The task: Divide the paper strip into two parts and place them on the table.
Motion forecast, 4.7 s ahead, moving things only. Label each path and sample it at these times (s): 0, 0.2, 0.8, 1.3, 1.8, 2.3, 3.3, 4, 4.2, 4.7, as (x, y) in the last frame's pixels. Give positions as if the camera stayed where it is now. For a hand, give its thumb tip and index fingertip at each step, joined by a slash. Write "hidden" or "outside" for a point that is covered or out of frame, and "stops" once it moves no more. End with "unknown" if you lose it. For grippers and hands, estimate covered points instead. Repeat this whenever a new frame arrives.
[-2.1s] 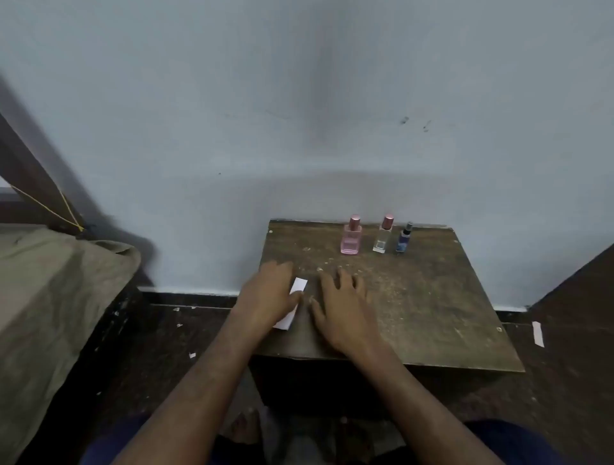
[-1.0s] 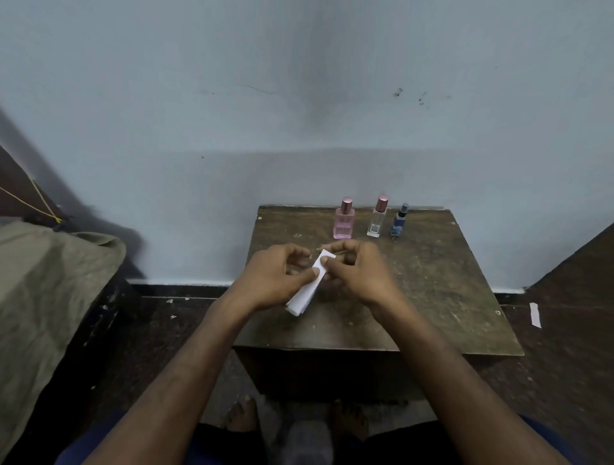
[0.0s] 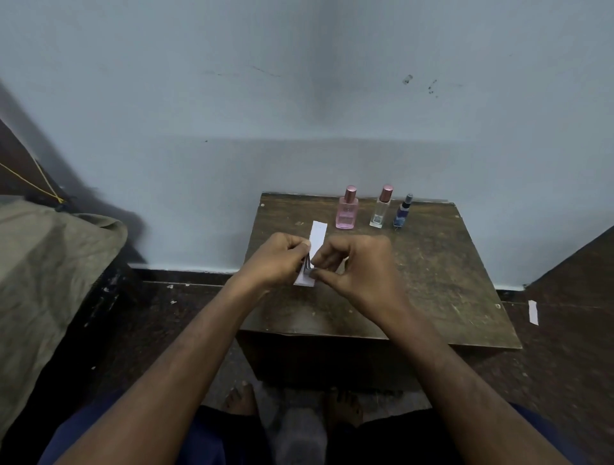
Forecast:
stack of white paper strips: (311, 254) (309, 259) (308, 261) (309, 274) (310, 269) (310, 270) (312, 268) (293, 270) (291, 269) (303, 255)
single white paper strip: hidden (322, 245) (322, 245) (319, 249) (322, 243) (360, 224) (338, 240) (331, 245) (318, 243) (331, 248)
left hand: (313, 242)/(313, 265) (308, 242)/(321, 262) (317, 250)/(321, 248) (322, 249)/(324, 253) (319, 241)/(326, 235) (317, 244)/(319, 249) (321, 248)/(322, 240) (289, 265)/(295, 253) (289, 264)/(292, 254) (339, 252)/(334, 242)
right hand: (315, 277)/(319, 265) (310, 281)/(327, 265) (333, 244)/(329, 235) (321, 263)/(321, 239) (327, 249)/(323, 238) (348, 231)/(349, 229) (324, 245)/(329, 242) (346, 236)/(332, 229) (335, 236)/(331, 230) (347, 228)/(349, 222)

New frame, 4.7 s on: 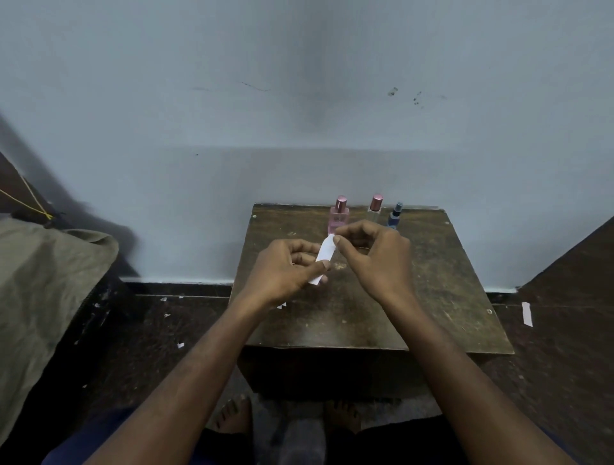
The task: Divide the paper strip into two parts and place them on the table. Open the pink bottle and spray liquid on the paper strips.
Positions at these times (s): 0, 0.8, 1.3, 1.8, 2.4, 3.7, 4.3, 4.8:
single white paper strip: (323, 258) (362, 279) (352, 285) stops
pink perfume bottle: (339, 221) (339, 221) (339, 221) (339, 221) (339, 221) (339, 248) (335, 240) (339, 243)
metallic pink bottle cap: (341, 204) (341, 204) (341, 204) (341, 204) (341, 204) (350, 221) (422, 238) (415, 250)
left hand: (331, 263)/(325, 253) (320, 289)/(315, 294) (348, 289)/(346, 270) (370, 278)/(366, 253) (309, 238)/(298, 217) (337, 245)/(342, 230) (332, 238)/(334, 223) (338, 241)/(339, 226)
right hand: (338, 239)/(339, 232) (366, 252)/(365, 248) (381, 261)/(370, 254) (395, 233)/(390, 228) (337, 220)/(343, 197) (341, 226)/(348, 218) (418, 244)/(425, 238) (410, 256)/(414, 257)

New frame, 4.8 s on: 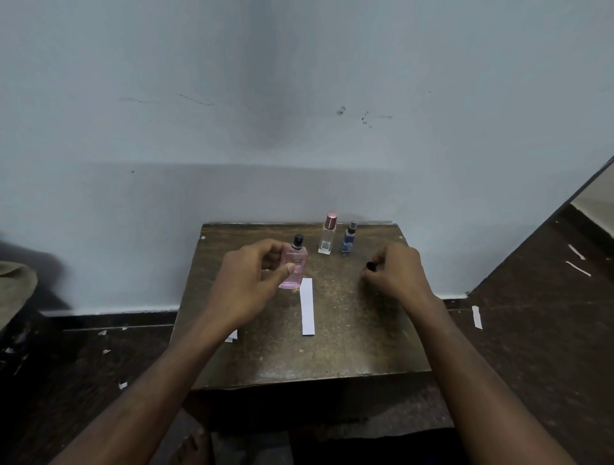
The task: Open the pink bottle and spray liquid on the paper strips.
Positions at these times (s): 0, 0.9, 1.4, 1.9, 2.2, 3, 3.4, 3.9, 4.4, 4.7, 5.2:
single white paper strip: (307, 307) (307, 307) (307, 307) (307, 307) (307, 307) (301, 287) (231, 222) (226, 192) (122, 203) (74, 209) (71, 218)
pink perfume bottle: (294, 266) (326, 259) (318, 268) (325, 262) (338, 249) (328, 247) (308, 244) (291, 219) (178, 219) (163, 231) (122, 227)
left hand: (291, 265)/(292, 248) (285, 232)/(290, 224) (291, 237)/(303, 233) (286, 242)/(296, 232) (310, 295)/(306, 271) (285, 263)/(289, 260) (199, 227)/(199, 231) (189, 202)/(189, 205) (70, 224)/(71, 226) (11, 239)/(11, 242) (19, 238)/(20, 242)
right hand: (367, 273)/(371, 274) (316, 235)/(303, 248) (309, 238)/(295, 262) (321, 230)/(299, 249) (340, 230)/(326, 216) (332, 221)/(323, 204) (296, 238)/(290, 216) (273, 200)/(272, 178) (143, 201)/(142, 175) (124, 215)/(126, 198) (82, 207)/(79, 196)

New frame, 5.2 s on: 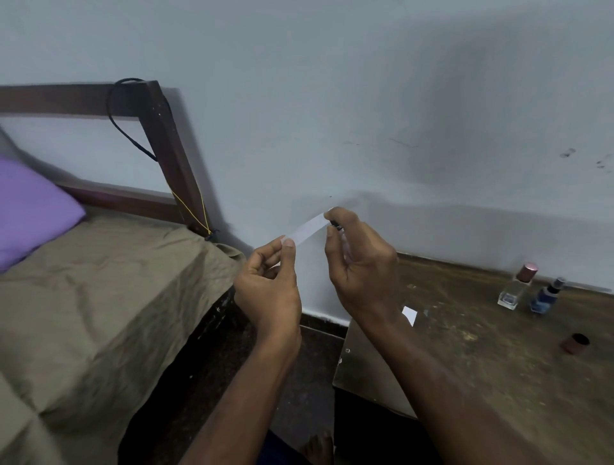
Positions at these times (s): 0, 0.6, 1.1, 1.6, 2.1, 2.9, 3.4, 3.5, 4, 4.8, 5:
single white paper strip: (308, 229) (297, 235) (306, 233) (314, 233) (330, 220) (385, 214) (399, 284) (379, 222) (411, 271) (498, 255) (471, 334)
pink perfume bottle: (343, 243) (367, 242) (382, 238) (391, 236) (444, 269) (484, 282) (477, 291) (475, 293) (479, 297) (522, 307) (522, 307)
left hand: (288, 239)/(285, 241) (286, 240)/(284, 240) (292, 239)/(289, 239) (303, 235)/(301, 237) (292, 227)/(291, 230) (350, 233)/(347, 233) (374, 254)/(368, 253) (370, 256)/(366, 253) (382, 261)/(374, 260) (447, 256)/(442, 259) (444, 299)/(438, 297)
right hand: (337, 225)/(330, 216) (361, 215)/(356, 209) (375, 210)/(370, 200) (382, 211)/(386, 198) (411, 251)/(426, 222) (452, 256)/(462, 244) (464, 273)/(471, 257) (466, 276)/(470, 261) (473, 280)/(473, 264) (539, 296)/(544, 302) (573, 319)/(571, 325)

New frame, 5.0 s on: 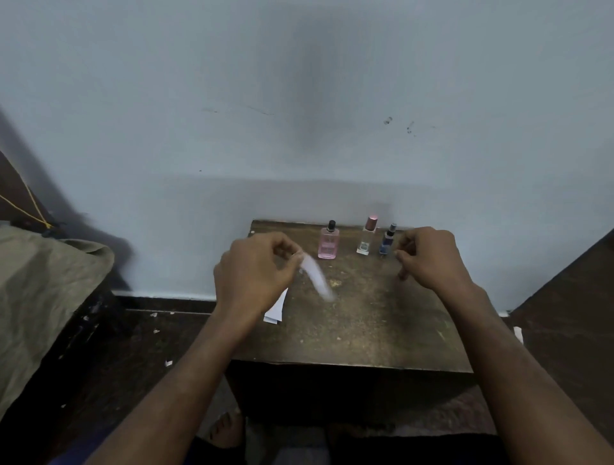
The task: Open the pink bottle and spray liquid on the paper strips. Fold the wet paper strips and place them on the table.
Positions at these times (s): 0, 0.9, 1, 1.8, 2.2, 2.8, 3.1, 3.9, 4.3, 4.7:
single white paper strip: (316, 276) (317, 235) (315, 234) (316, 240) (319, 235) (320, 270) (323, 254) (311, 173) (352, 244) (346, 254)
metallic pink bottle cap: (404, 272) (360, 267) (352, 267) stops
left hand: (302, 253)/(298, 252) (308, 234)/(308, 237) (305, 232)/(307, 234) (295, 228)/(291, 229) (294, 226)/(291, 227) (325, 256)/(298, 229) (321, 249)/(305, 213) (307, 229)/(318, 241) (332, 292)/(316, 261) (344, 305)/(320, 270)
right hand: (399, 252)/(396, 257) (357, 272)/(353, 264) (348, 271)/(343, 261) (330, 233)/(317, 253) (361, 216)/(342, 230) (320, 256)/(318, 255) (333, 236)/(330, 237) (362, 165)/(365, 157) (367, 242)/(369, 240) (362, 251)/(366, 252)

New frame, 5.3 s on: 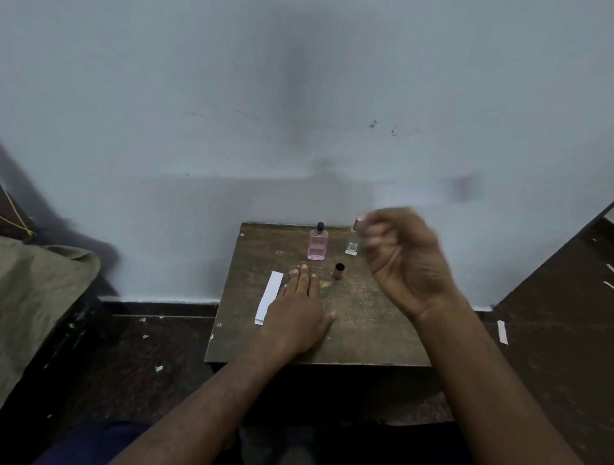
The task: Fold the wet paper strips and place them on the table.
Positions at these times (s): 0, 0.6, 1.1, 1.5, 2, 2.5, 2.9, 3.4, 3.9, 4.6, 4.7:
single white paper strip: (417, 193) (362, 256) (327, 228) (320, 228) (331, 228) (336, 228) (336, 228) (336, 228) (338, 229) (481, 163) (354, 248)
left hand: (333, 308)/(312, 270) (336, 300)/(330, 260) (327, 280)/(317, 230) (317, 275)/(307, 225) (323, 277)/(312, 231) (321, 278)/(312, 227) (320, 279)/(313, 236) (317, 275)/(310, 226) (330, 265)/(307, 212) (259, 216)/(314, 228) (254, 219)/(314, 231)
right hand: (361, 216)/(361, 219) (368, 248)/(370, 248) (357, 221)/(356, 224) (348, 225)/(352, 228) (364, 226)/(366, 230) (367, 226)/(370, 228) (368, 226)/(370, 229) (369, 227)/(371, 229) (368, 228)/(371, 232) (441, 192)/(438, 195) (370, 245)/(373, 245)

